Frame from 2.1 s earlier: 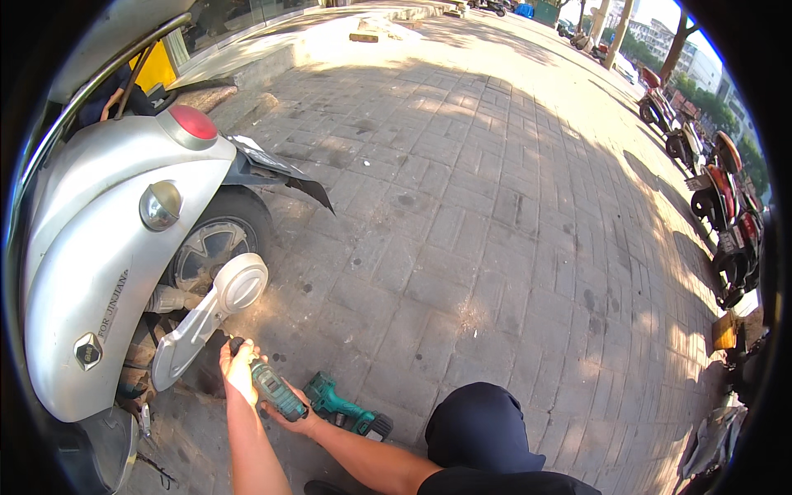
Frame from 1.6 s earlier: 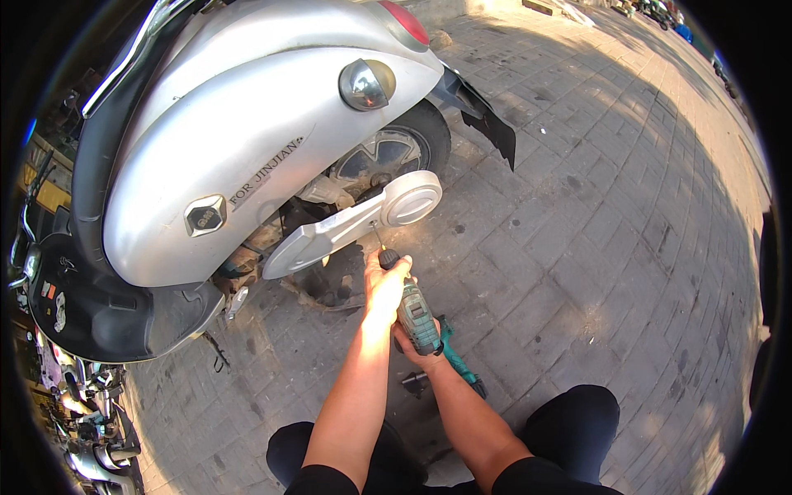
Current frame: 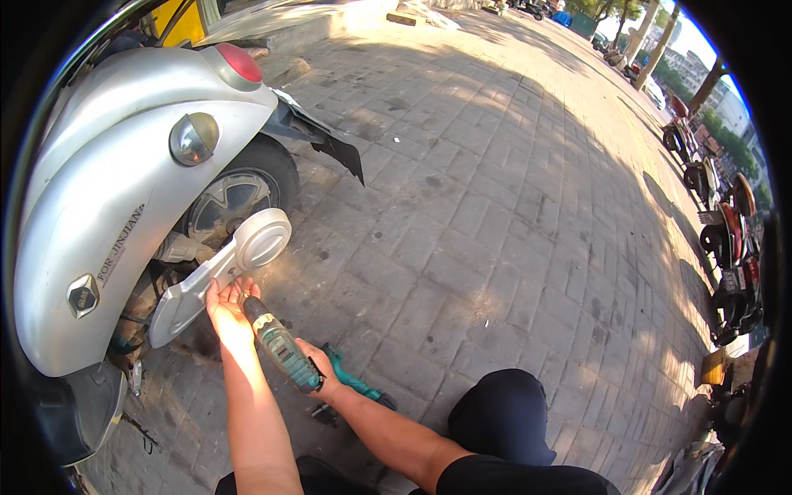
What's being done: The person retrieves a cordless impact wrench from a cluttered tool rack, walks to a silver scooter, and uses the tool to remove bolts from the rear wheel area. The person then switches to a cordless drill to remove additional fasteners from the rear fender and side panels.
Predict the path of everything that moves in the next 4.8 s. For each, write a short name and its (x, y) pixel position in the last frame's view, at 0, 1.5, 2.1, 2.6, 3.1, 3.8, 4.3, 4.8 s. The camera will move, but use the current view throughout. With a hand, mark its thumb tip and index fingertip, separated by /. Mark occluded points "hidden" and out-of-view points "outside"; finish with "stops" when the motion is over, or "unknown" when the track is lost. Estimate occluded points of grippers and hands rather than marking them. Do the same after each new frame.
teal cordless drill: (285, 350) (297, 351) (300, 346) (299, 350) (350, 338) (402, 329) stops
green cordless impact wrench: (349, 377) (349, 377) (349, 377) (349, 377) (349, 377) (349, 377) (349, 377) (328, 370)
small metal screw: hidden (238, 274) (239, 275) (237, 275) (272, 279) (346, 293) stops
left hand: (213, 280)/(232, 277) (213, 282)/(227, 270) (214, 282)/(229, 275) (211, 281)/(226, 271) (210, 280)/(222, 268) (190, 282)/(221, 263) (180, 273)/(216, 258) (261, 346)/(260, 348)
right hand: (285, 360)/(287, 346) (290, 357)/(291, 349) (291, 369)/(293, 355) (291, 372)/(291, 351) (338, 364)/(335, 348) (395, 339)/(392, 342) (396, 346)/(400, 348) (347, 385)/(355, 368)

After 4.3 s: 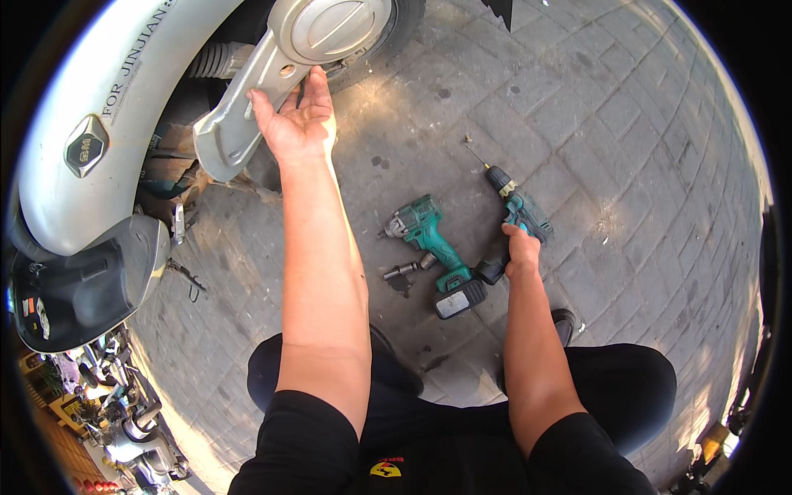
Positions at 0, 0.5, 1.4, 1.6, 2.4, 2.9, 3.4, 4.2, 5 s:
green cordless impact wrench: (428, 238) (426, 235) (457, 193) (470, 207) (471, 201) (425, 169) (398, 137) (379, 143) (398, 154)
long slim metal socket: (400, 271) (400, 271) (400, 271) (400, 271) (409, 135) (362, 107) (334, 77) (323, 74) (327, 96)
left hand: (245, 94)/(300, 76) (343, 185)/(342, 187) (369, 209)/(368, 201) (390, 174)/(373, 158) (412, 133)/(416, 134) (369, 94)/(377, 99) (344, 74)/(362, 81) (339, 76)/(354, 75) (345, 92)/(335, 89)
right hand: (504, 223)/(506, 227) (435, 252)/(449, 233) (438, 201)/(447, 204) (452, 211)/(460, 217) (446, 197)/(452, 202) (397, 186)/(402, 169) (368, 154)/(372, 134) (347, 159)/(353, 141) (370, 175)/(374, 155)

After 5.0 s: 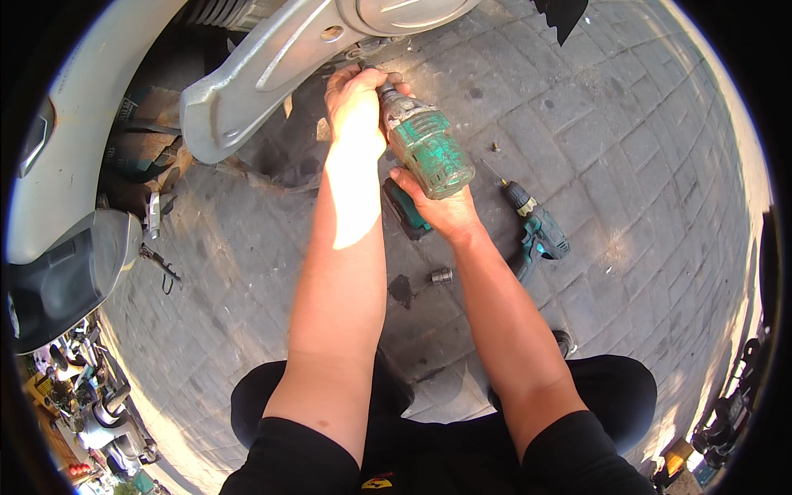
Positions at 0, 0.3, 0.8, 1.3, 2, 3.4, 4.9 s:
green cordless impact wrench: (424, 155) (473, 210) (536, 208) (517, 215) (466, 163) (439, 102) (446, 93)
long slim metal socket: (374, 77) (385, 178) (370, 202) stops
short wide metal socket: (441, 276) (441, 276) (440, 226) (437, 151) hidden hidden hidden
left hand: (378, 73)/(364, 67) (374, 156)/(369, 149) (447, 275)/(439, 249) (418, 134)/(428, 139) (422, 85)/(426, 87) (405, 33)/(418, 34) (404, 29)/(410, 31)
right hand: (392, 176)/(399, 152) (444, 228)/(449, 204) (504, 210)/(508, 200) (485, 228)/(487, 208) (429, 179)/(433, 157) (393, 115)/(400, 97) (411, 115)/(410, 96)

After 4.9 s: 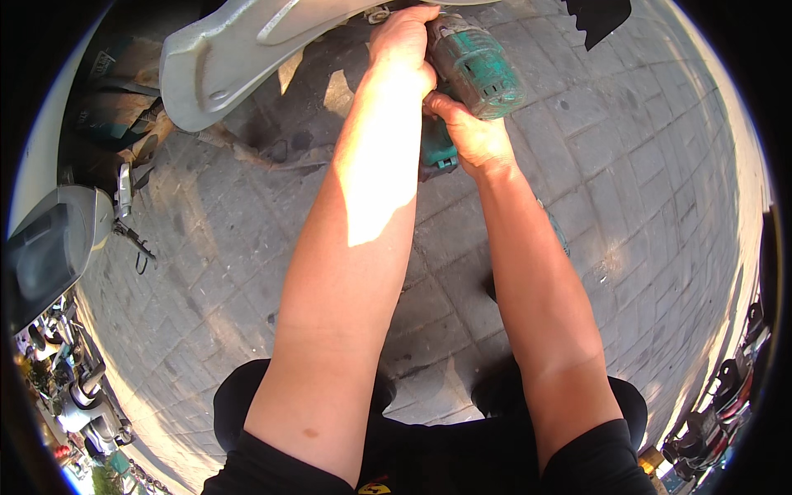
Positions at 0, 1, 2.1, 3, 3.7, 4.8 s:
green cordless impact wrench: (470, 77) (476, 97) (439, 220) (443, 225) (433, 221) (573, 372)
long slim metal socket: hidden hidden (363, 187) (363, 187) (363, 187) (373, 220)
short wide metal socket: hidden hidden (426, 164) (499, 159) stops
left hand: (433, 2)/(437, 7) (440, 16)/(445, 23) (413, 171)/(401, 175) (426, 215)/(407, 211) (436, 251)/(405, 217) (378, 239)/(369, 234)
right hand: (426, 96)/(428, 75) (420, 119)/(429, 93) (415, 242)/(424, 238) (514, 216)/(509, 206) (542, 409)/(541, 380) (539, 396)/(541, 364)

